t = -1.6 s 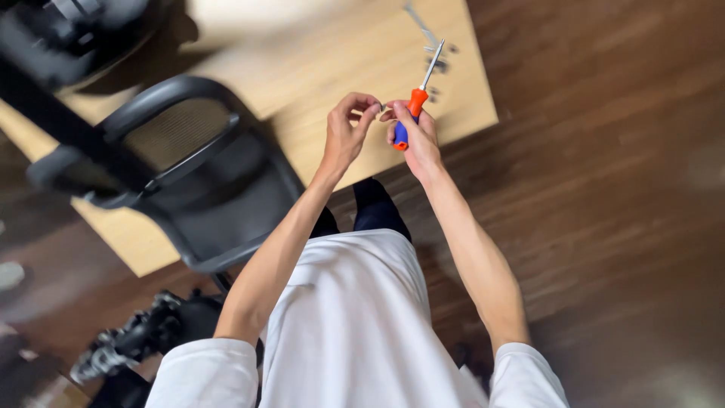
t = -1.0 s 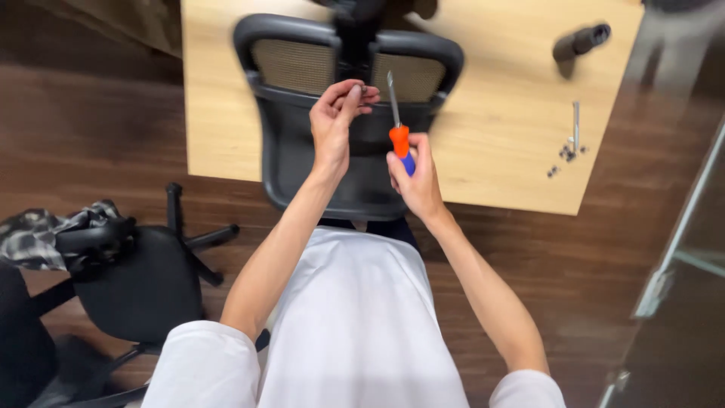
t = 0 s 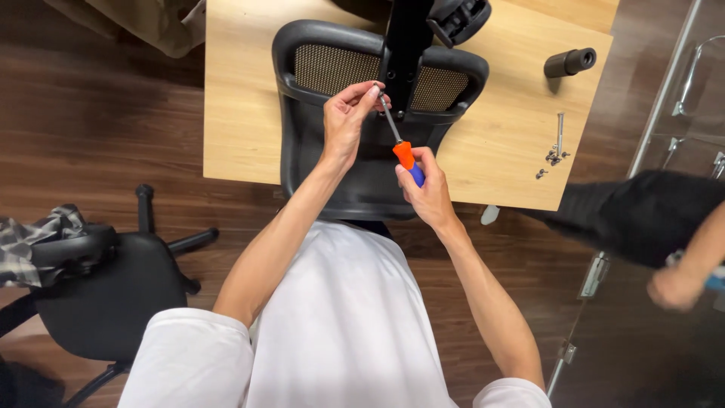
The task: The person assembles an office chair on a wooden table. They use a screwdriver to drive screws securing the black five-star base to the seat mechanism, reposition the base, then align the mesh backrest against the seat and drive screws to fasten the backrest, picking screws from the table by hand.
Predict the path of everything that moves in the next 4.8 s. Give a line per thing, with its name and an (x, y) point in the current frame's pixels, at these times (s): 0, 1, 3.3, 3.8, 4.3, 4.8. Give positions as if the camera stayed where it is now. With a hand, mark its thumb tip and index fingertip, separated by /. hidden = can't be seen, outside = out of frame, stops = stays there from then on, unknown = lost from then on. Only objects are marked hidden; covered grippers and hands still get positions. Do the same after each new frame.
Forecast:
orange and blue screwdriver: (402, 148) (410, 121) (401, 101) (401, 92) (405, 91) (407, 91)
right hand: (397, 167)/(402, 158) (413, 145)/(423, 120) (410, 110)/(426, 97) (406, 106)/(421, 88) (414, 108)/(430, 91) (412, 108)/(432, 93)

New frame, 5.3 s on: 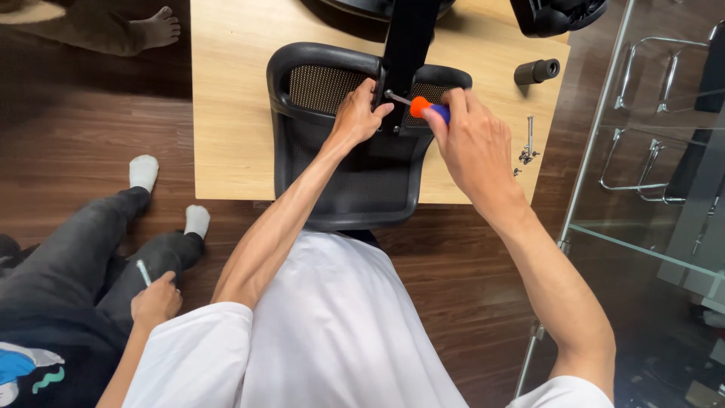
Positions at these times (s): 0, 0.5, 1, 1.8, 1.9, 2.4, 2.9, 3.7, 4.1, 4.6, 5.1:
right hand: (430, 119)/(450, 107) (422, 117)/(439, 90) (426, 106)/(441, 91) (435, 112)/(450, 99) (435, 117)/(440, 89) (433, 126)/(444, 90) (428, 120)/(441, 83) (434, 111)/(463, 96) (431, 119)/(449, 99) (429, 114)/(445, 100) (437, 116)/(449, 90)

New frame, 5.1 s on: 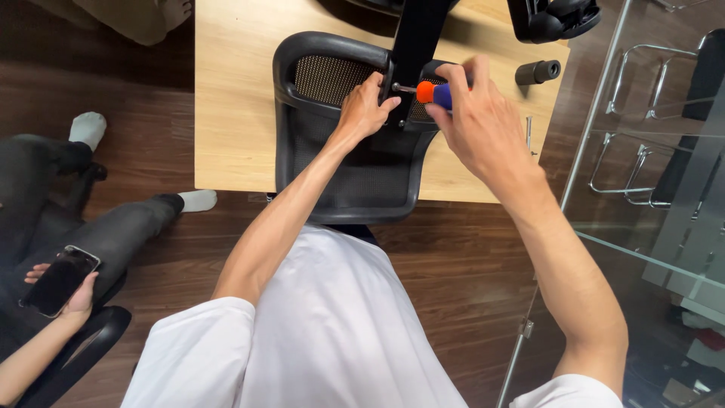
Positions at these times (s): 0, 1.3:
right hand: (434, 107)/(447, 80) (431, 103)/(461, 88)

